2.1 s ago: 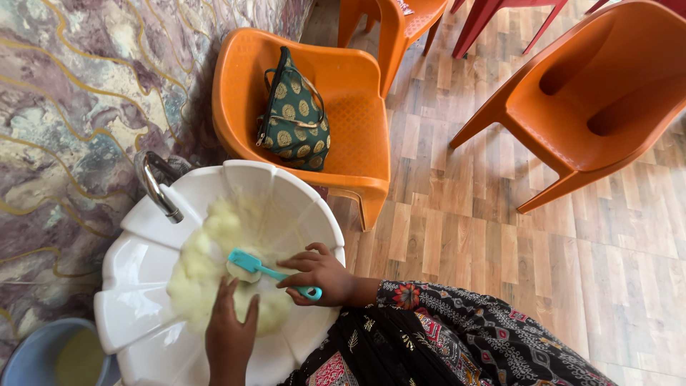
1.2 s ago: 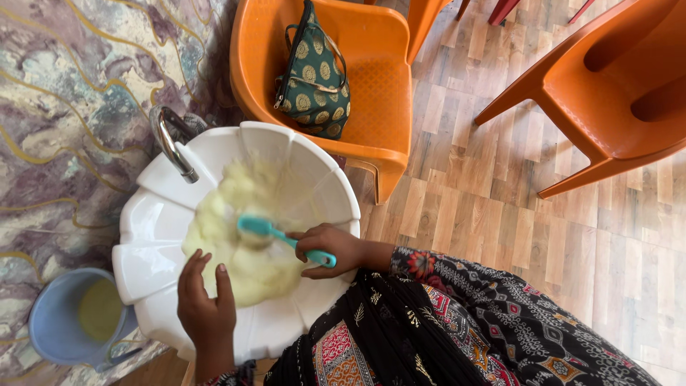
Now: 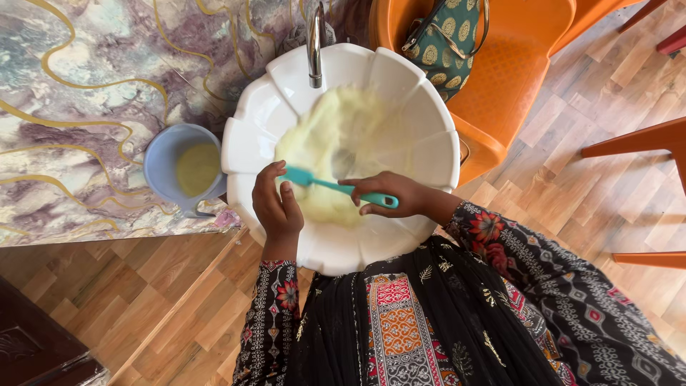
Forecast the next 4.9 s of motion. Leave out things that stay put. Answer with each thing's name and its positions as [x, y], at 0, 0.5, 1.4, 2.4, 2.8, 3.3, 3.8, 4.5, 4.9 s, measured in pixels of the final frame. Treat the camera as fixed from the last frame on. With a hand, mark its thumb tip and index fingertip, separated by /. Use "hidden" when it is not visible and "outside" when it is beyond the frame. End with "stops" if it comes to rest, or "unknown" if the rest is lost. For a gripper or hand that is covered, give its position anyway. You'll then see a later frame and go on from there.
teal scrub brush: [337, 188] [351, 124] [374, 137] [321, 184] [310, 185] [343, 152] [353, 176] [381, 201] [364, 215]
left hand: [285, 179]/[282, 163] [285, 180]/[282, 165] [283, 182]/[284, 168] [259, 243]/[245, 197] [262, 241]/[252, 194] [263, 231]/[254, 192] stops
right hand: [361, 210]/[360, 199] [363, 175]/[364, 161] [383, 188]/[385, 175] [336, 218]/[337, 204] [341, 220]/[339, 203] [356, 201]/[358, 184] [374, 216]/[372, 198] [411, 229]/[404, 214] [389, 240]/[390, 230]

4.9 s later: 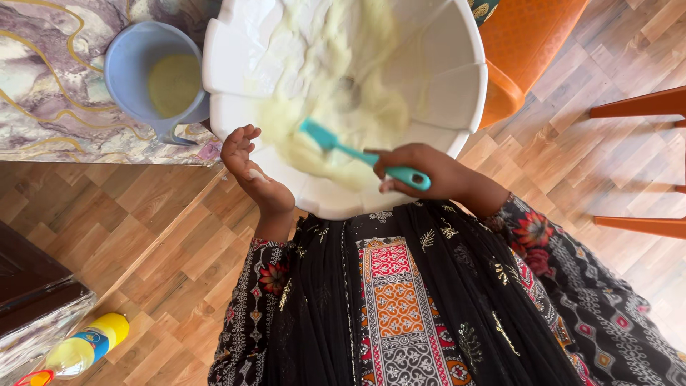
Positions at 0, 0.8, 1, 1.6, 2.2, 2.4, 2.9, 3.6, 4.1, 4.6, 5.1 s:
teal scrub brush: [361, 155] [425, 93] [376, 151] [371, 89] [371, 63] [379, 50] [367, 83] [339, 97] [369, 102] [377, 94] [384, 71]
left hand: [248, 170]/[240, 130] [243, 160]/[240, 129] [240, 161]/[239, 130] [240, 157]/[242, 130] [234, 149]/[233, 123] [235, 144]/[229, 120] [244, 144]/[226, 124] [259, 146]/[241, 122] [266, 133]/[244, 112] [258, 133]/[242, 117] [315, 145]/[283, 136]
right hand: [388, 183]/[390, 173] [414, 136]/[421, 129] [389, 176]/[393, 170] [361, 136]/[369, 129] [382, 101]/[389, 92] [390, 95]/[396, 84] [397, 108]/[398, 100] [380, 124]/[375, 110] [398, 128]/[399, 115] [402, 125]/[408, 111] [399, 112]/[409, 101]

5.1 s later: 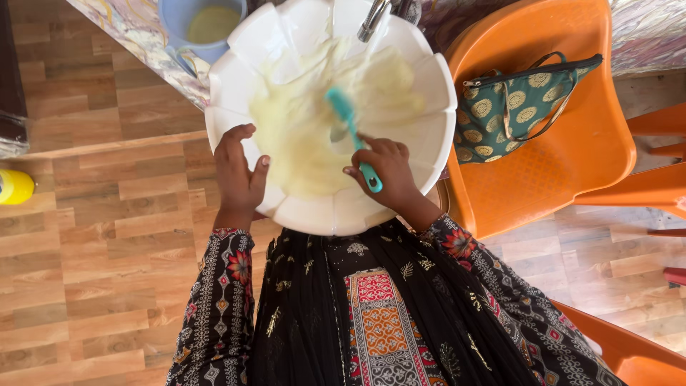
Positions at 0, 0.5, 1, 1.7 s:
teal scrub brush: [355, 136] [363, 172] [372, 142] [365, 130]
left hand: [267, 150]/[249, 126] [272, 156]/[258, 129] [279, 160]/[256, 120] [280, 167]/[239, 130]
right hand: [347, 172]/[359, 169] [367, 203]/[377, 196] [365, 178]/[375, 173] [366, 176]/[375, 168]

